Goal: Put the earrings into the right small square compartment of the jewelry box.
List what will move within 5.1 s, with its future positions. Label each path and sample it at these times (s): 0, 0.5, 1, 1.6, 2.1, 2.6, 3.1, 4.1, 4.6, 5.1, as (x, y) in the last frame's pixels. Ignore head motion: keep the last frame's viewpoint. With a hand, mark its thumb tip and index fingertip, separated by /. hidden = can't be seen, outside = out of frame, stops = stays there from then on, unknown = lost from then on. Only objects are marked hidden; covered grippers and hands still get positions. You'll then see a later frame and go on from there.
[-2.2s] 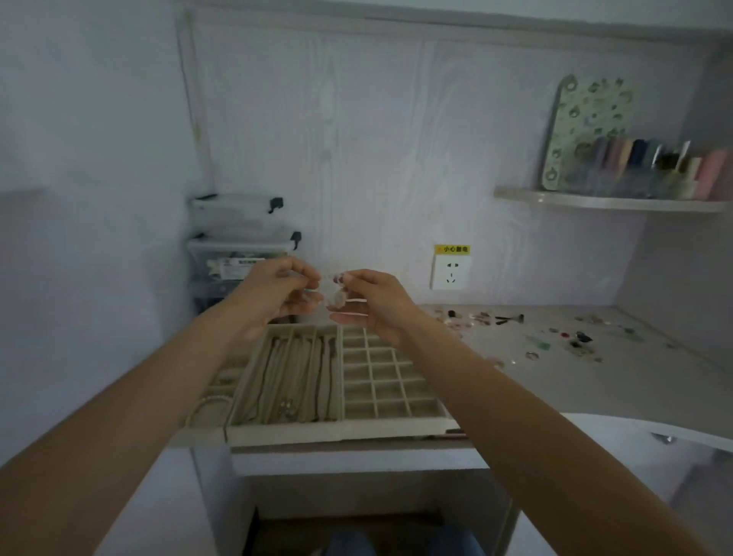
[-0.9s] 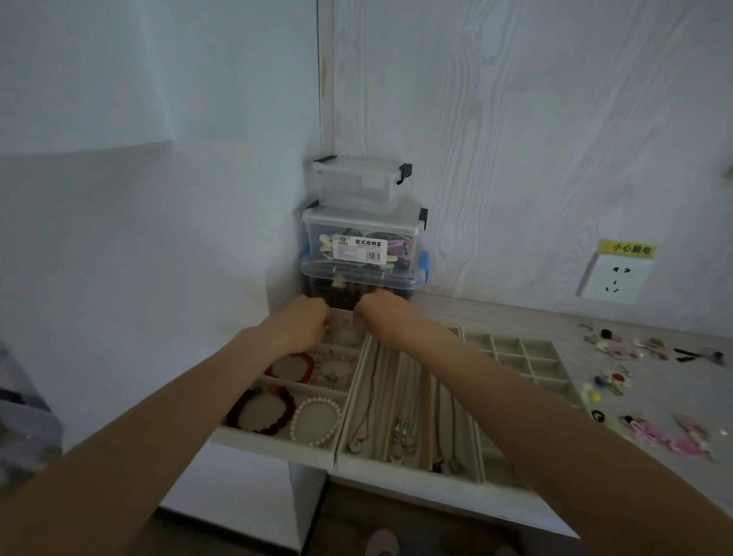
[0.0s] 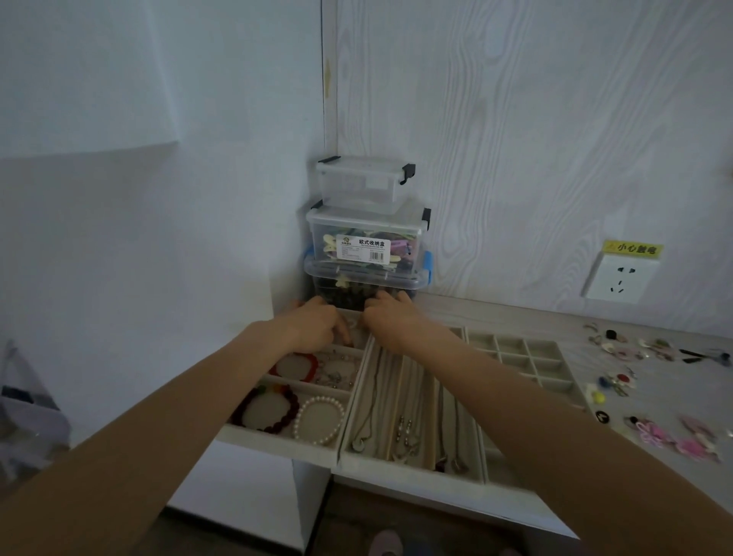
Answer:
small gold hoop: hidden hidden hidden outside outside outside (732, 395) (498, 454) (500, 460) (492, 470)
left hand: (331, 328)/(355, 340) (329, 326)/(347, 329) (348, 313)/(361, 311) (617, 339)/(607, 344) outside outside/(732, 420) (703, 382)/(700, 377) (494, 497)/(501, 428) (487, 492)/(496, 425) (566, 403)/(566, 394)
right hand: (375, 324)/(364, 318) (372, 322)/(362, 317) (400, 316)/(375, 307) (683, 379)/(645, 350) outside outside (710, 390)/(729, 391) (494, 438)/(499, 436) (529, 443)/(495, 450) (626, 424)/(583, 419)

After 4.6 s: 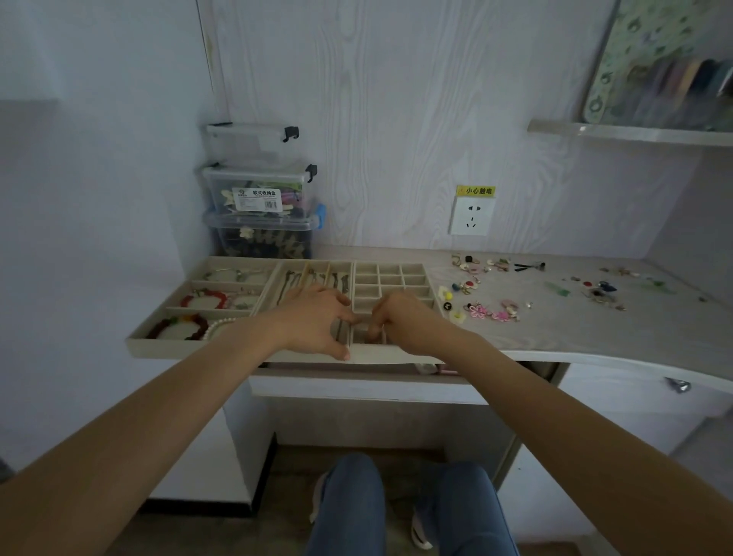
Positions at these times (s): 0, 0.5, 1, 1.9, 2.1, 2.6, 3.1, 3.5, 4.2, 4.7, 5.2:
thin metal hoop: hidden hidden hidden (570, 295) (570, 295) (576, 287) (562, 283) (560, 283) (577, 276) (557, 253) (450, 277)
small silver hoop: hidden hidden hidden (599, 299) (602, 300) (610, 290) (590, 280) (607, 282) (609, 282) (564, 258) (480, 273)
small hoop with a pale bead: hidden hidden hidden hidden hidden hidden hidden hidden hidden (571, 268) (490, 285)
left hand: (354, 353)/(365, 314) (406, 286)/(411, 284) (532, 271)/(535, 276) (557, 287)/(576, 291) (567, 287)/(563, 289) (573, 286)/(574, 285) (561, 280)/(561, 280) (558, 273)/(557, 287) (579, 277)/(576, 281) (564, 250)/(546, 263) (454, 273)/(451, 280)
right hand: (386, 321)/(367, 333) (447, 296)/(424, 301) (566, 289)/(556, 277) (607, 294)/(602, 296) (605, 298)/(603, 297) (606, 289)/(603, 291) (594, 274)/(584, 275) (612, 282)/(602, 278) (609, 280)/(602, 279) (568, 252)/(559, 254) (483, 260)/(481, 264)

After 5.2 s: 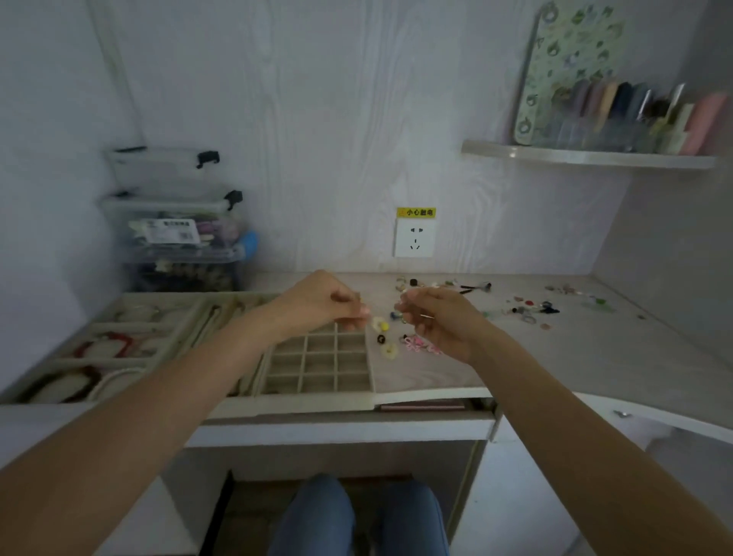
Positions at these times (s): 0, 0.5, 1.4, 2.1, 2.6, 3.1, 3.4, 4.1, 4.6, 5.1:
thin metal hoop: (366, 315) (291, 357) (284, 388) (282, 390) hidden hidden hidden hidden hidden hidden
small silver hoop: (402, 307) (320, 333) (310, 340) (299, 344) (296, 332) (312, 360) (314, 379) (312, 383) (311, 386) (311, 390)
small hoop with a pale bead: (412, 320) (341, 341) (334, 347) (323, 350) hidden hidden hidden (342, 353) (337, 362) (338, 363)
left hand: (370, 311)/(369, 318) (294, 344)/(299, 361) (278, 373)/(294, 379) (270, 369)/(296, 382) (297, 335)/(296, 322) (307, 362)/(309, 359) (316, 372)/(314, 371) (288, 367)/(310, 376) (287, 372)/(312, 375) (301, 386)/(312, 384)
right hand: (405, 293)/(401, 298) (322, 314)/(317, 322) (314, 320)/(309, 329) (306, 325)/(301, 332) (305, 322)/(303, 322) (320, 354)/(323, 353) (318, 375)/(319, 371) (326, 365)/(318, 366) (322, 367)/(313, 373) (324, 370)/(328, 376)

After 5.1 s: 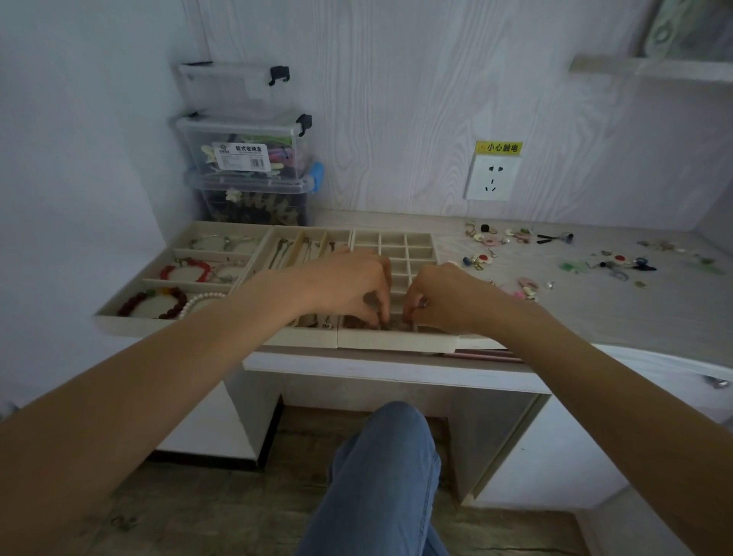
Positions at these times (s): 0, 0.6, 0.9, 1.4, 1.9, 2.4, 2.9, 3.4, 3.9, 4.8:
small hoop with a pale bead: (423, 303) (422, 302) (425, 300) (438, 286) (419, 288) (396, 292) (396, 302) (398, 307) (403, 313) (397, 324)
left hand: (385, 322)/(394, 321) (399, 310)/(403, 311) (389, 298)/(398, 305) (366, 307)/(409, 321) (363, 300)/(405, 315) (398, 295)/(399, 287) (384, 305)/(385, 301) (386, 301)/(390, 299) (387, 308)/(386, 317) (369, 313)/(401, 316)
right hand: (409, 308)/(410, 315) (407, 307)/(405, 312) (410, 307)/(401, 315) (424, 294)/(408, 300) (426, 289)/(405, 290) (400, 295)/(402, 278) (407, 300)/(412, 298) (415, 297)/(408, 298) (416, 306)/(406, 303) (412, 320)/(402, 314)

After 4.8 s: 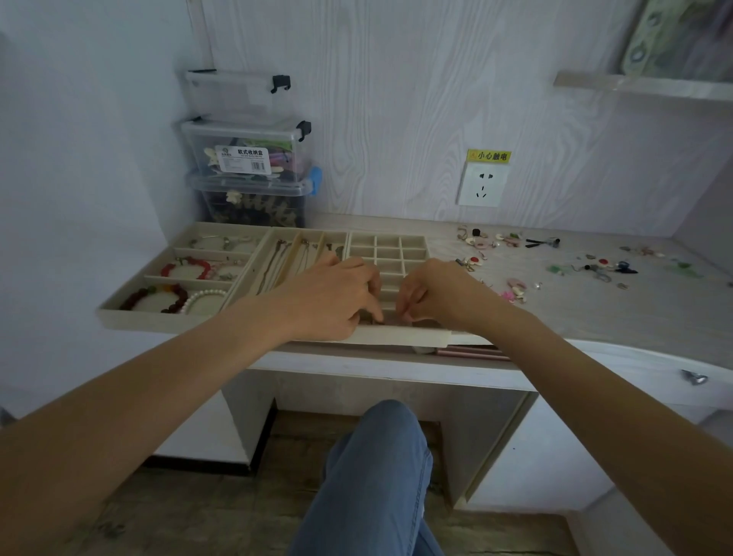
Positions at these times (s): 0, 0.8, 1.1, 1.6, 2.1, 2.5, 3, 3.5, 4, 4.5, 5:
yellow bead flower earring: hidden hidden hidden (449, 272) (449, 272) (455, 254) (449, 237) (434, 227) (429, 249) (422, 293) (418, 318)
blue bead flower earring: (459, 261) (459, 261) (459, 261) (459, 261) (459, 261) (459, 261) (467, 262) (468, 233) hidden hidden hidden
left hand: (365, 308)/(396, 312) (366, 311)/(396, 312) (363, 311)/(395, 311) (413, 254)/(427, 251) (454, 262)/(443, 256) (454, 247)/(447, 249) (451, 238)/(443, 238) (431, 231)/(423, 225) (425, 244)/(426, 245) (408, 284)/(412, 279) (377, 307)/(408, 300)
right hand: (406, 315)/(397, 310) (413, 306)/(395, 316) (411, 305)/(394, 313) (479, 260)/(463, 259) (485, 253)/(465, 245) (486, 253)/(467, 253) (473, 267)/(470, 255) (473, 237)/(461, 225) (434, 237)/(429, 243) (422, 288)/(425, 286) (418, 317)/(421, 315)

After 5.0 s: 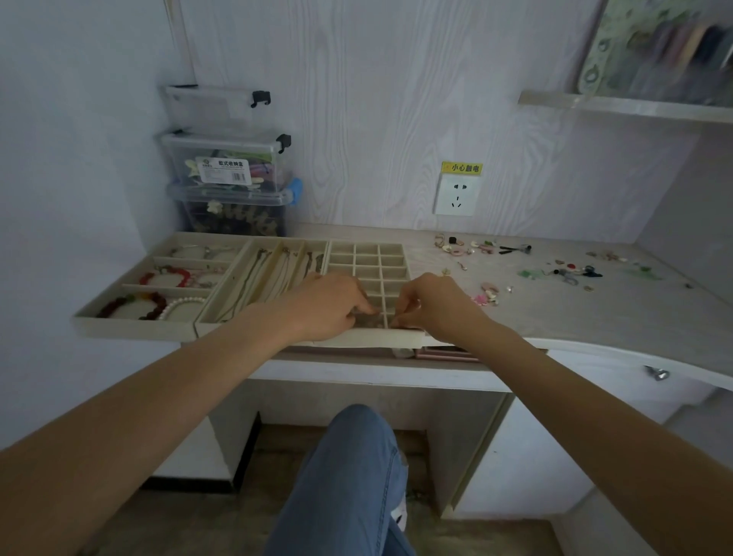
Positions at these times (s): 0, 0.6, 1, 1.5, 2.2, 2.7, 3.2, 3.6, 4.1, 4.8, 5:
blue bead flower earring: hidden hidden hidden (429, 288) (401, 259) (394, 275) (398, 292) (405, 298) (401, 305) (407, 305) (407, 305)
left hand: (353, 310)/(384, 304) (356, 302)/(384, 306) (358, 303)/(383, 308) (414, 267)/(420, 266) (393, 258)/(391, 252) (387, 272)/(388, 265) (394, 287)/(391, 281) (402, 293)/(401, 296) (390, 301)/(401, 305) (385, 299)/(410, 303) (380, 295)/(408, 301)
right hand: (394, 319)/(396, 317) (400, 312)/(398, 312) (413, 278)/(409, 289) (410, 287)/(382, 271) (408, 261)/(386, 263) (409, 279)/(403, 281) (410, 293)/(408, 290) (412, 295)/(406, 290) (405, 294)/(400, 292) (409, 293)/(406, 291) (413, 293)/(406, 295)

